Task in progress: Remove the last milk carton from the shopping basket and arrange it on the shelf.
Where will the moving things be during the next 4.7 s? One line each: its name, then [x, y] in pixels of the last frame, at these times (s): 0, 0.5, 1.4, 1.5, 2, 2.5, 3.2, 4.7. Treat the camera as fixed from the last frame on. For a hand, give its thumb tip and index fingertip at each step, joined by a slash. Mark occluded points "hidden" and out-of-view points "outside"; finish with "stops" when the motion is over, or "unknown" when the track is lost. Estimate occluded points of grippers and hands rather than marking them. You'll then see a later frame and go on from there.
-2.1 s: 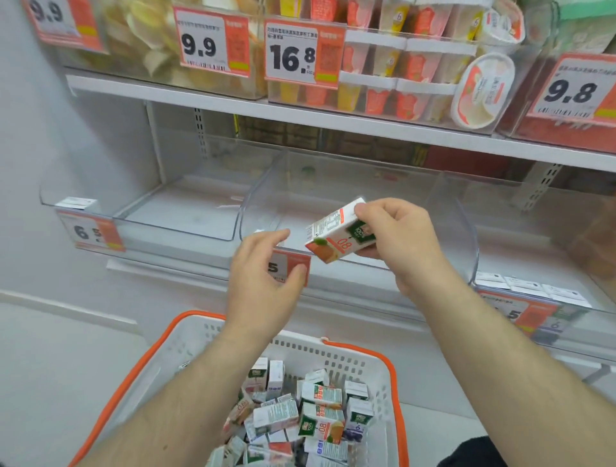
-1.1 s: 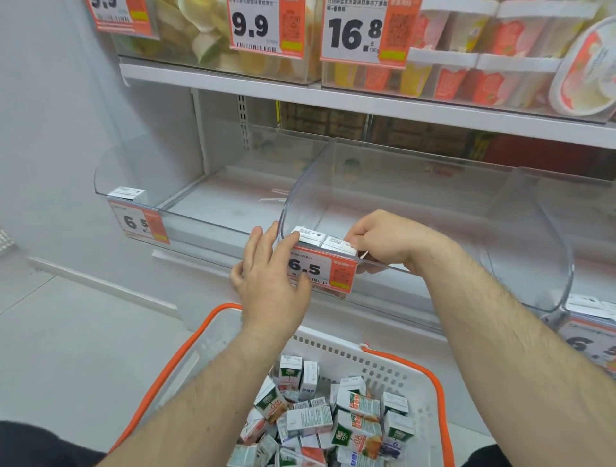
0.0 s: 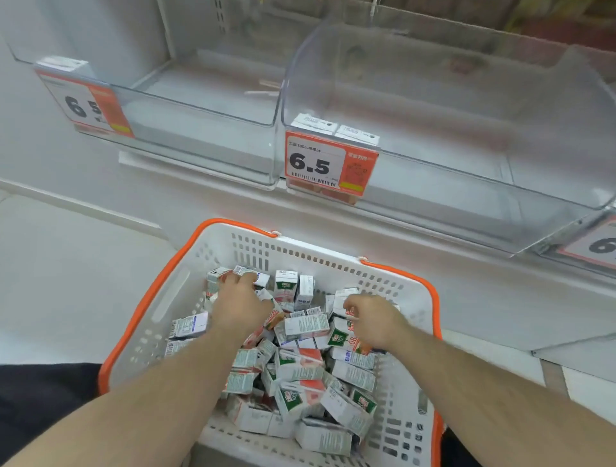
orange juice carton: [272, 313] [269, 307] [253, 226] [251, 211] [131, 221] [49, 168] [83, 156] [74, 165]
peach juice carton: hidden hidden [316, 266] [316, 252] [271, 161] [144, 70] [91, 73] [101, 82]
left hand: [263, 299]/[255, 274] [270, 307]/[264, 286] [253, 192]/[258, 195] [251, 175]/[263, 177] [225, 165]/[253, 164] [159, 107]/[171, 71] [83, 57]/[70, 87] [64, 98]/[89, 103]
right hand: [365, 321]/[345, 305] [346, 365]/[346, 337] [319, 279]/[321, 250] [319, 266]/[321, 233] [268, 170]/[286, 140] [76, 33]/[126, 36] [71, 63]/[102, 89] [36, 63]/[53, 75]

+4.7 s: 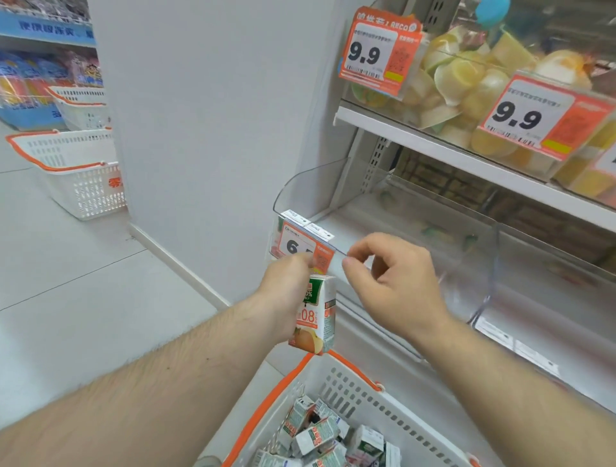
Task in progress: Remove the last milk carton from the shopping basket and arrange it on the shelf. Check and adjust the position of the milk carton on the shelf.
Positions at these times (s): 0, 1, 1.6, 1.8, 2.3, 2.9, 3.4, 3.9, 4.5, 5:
orange juice carton: [314, 314] [600, 377] [577, 418] [569, 412] [599, 418] stops
peach juice carton: outside outside outside outside outside outside outside outside [488, 443] [520, 447]
left hand: [321, 262]/[327, 264] [556, 392]/[561, 354] [494, 393]/[511, 334] [489, 393]/[510, 333] [489, 437]/[512, 372] outside outside outside/[406, 449] [501, 424]/[483, 390] [546, 445]/[523, 395]
right hand: [347, 258]/[348, 263] outside [565, 381]/[568, 397] [579, 377]/[569, 391] outside/[614, 367] outside outside outside outside/[578, 434] outside/[593, 382]

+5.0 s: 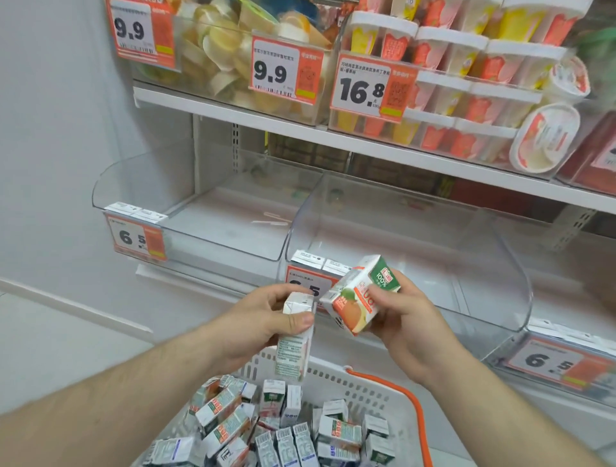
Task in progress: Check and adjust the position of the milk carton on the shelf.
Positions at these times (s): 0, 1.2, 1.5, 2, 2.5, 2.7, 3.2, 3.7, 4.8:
orange juice carton: [360, 295] [398, 311] [399, 311] [402, 306] stops
peach juice carton: [295, 335] [312, 324] [320, 321] [310, 306] [278, 296] [242, 276] [189, 226] [181, 241] [178, 242]
left hand: [315, 326]/[317, 299] [347, 303]/[348, 263] [347, 326]/[346, 253] [339, 340]/[309, 239] [273, 319]/[264, 262] [240, 302]/[228, 244] [149, 237]/[158, 246] [159, 233]/[171, 229] [216, 402]/[216, 401]
right hand: [364, 293]/[355, 271] [403, 290]/[402, 309] [402, 275]/[403, 294] [313, 309]/[319, 298] [308, 275]/[299, 287] [252, 250]/[253, 257] [183, 215]/[197, 216] [181, 228]/[179, 238] [289, 381]/[287, 389]

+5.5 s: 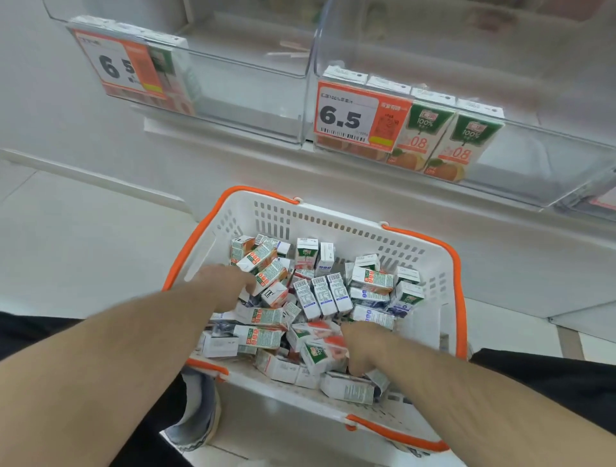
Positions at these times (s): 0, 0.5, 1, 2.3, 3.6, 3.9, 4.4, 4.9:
purple grape juice carton: [260, 263] [300, 244] [306, 214] [184, 149] [228, 143] [304, 145] [517, 150] outside
peach juice carton: [377, 379] [386, 279] [423, 200] outside [202, 79] stops
left hand: [227, 293]/[252, 288] [285, 235]/[312, 218] [337, 164]/[328, 190] [208, 79]/[179, 40] [227, 70]/[230, 74] [298, 79]/[318, 93] [501, 196]/[486, 163] outside
right hand: [354, 370]/[347, 341] [383, 266]/[368, 245] [418, 198]/[404, 163] outside outside [291, 110]/[304, 72] [515, 145]/[517, 117] outside

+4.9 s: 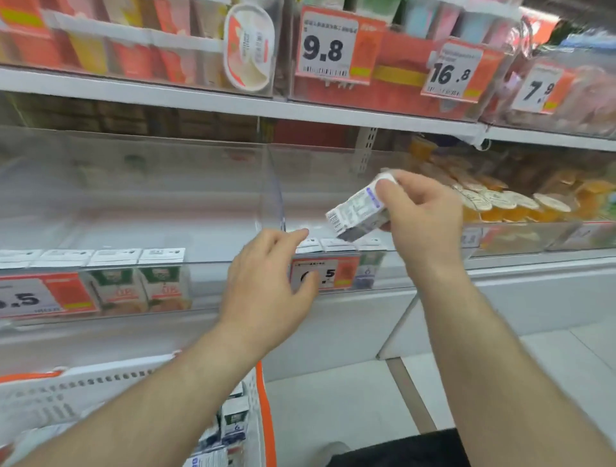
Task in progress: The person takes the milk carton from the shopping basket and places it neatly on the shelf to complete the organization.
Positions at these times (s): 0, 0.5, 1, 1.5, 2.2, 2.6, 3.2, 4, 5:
purple grape juice carton: [362, 208] [393, 257] [391, 267] stops
orange juice carton: [181, 420] [181, 420] [181, 420] [181, 420] [181, 420] [186, 418] [160, 407] [115, 365] [213, 227]
peach juice carton: outside outside outside outside outside outside [67, 436] outside [53, 326]
left hand: [314, 269]/[309, 233] [301, 305]/[309, 248] [307, 285]/[317, 229] [224, 333]/[232, 295] outside outside [62, 439]/[64, 399] outside/[13, 330] [68, 347]/[70, 313]
right hand: [378, 185]/[369, 192] [385, 233]/[389, 225] [404, 247]/[396, 256] [288, 247]/[287, 251] [202, 430]/[200, 412] [197, 428]/[197, 393] [165, 405]/[172, 391] [77, 361]/[89, 341] [211, 211]/[222, 209]

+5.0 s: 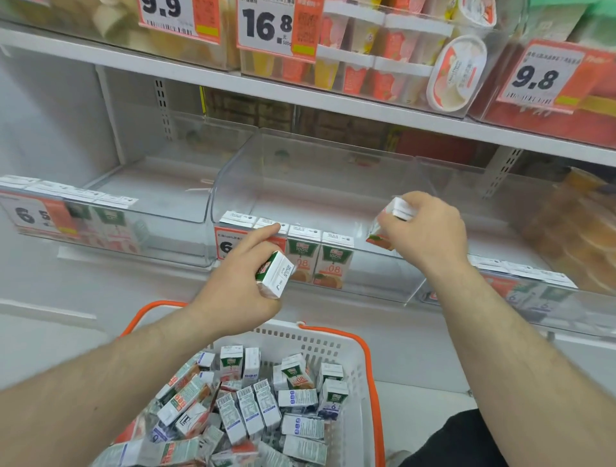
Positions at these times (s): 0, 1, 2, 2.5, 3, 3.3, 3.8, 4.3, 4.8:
orange juice carton: [389, 224] [359, 268] stops
peach juice carton: [275, 274] [274, 268] [221, 248] [136, 163] [166, 232] [156, 229] stops
left hand: [273, 293]/[288, 268] [285, 289]/[282, 259] [200, 282]/[213, 245] [92, 208]/[107, 213] [122, 221]/[150, 235] [120, 227]/[150, 234] [173, 301]/[186, 293] [141, 437]/[159, 415] [145, 430]/[157, 408]
right hand: [389, 211]/[393, 211] [343, 196]/[354, 231] [200, 278]/[217, 206] [114, 128]/[126, 133] [143, 209]/[148, 222] [140, 200]/[130, 225] [134, 254]/[146, 251] [222, 388]/[221, 401] outside/[217, 427]

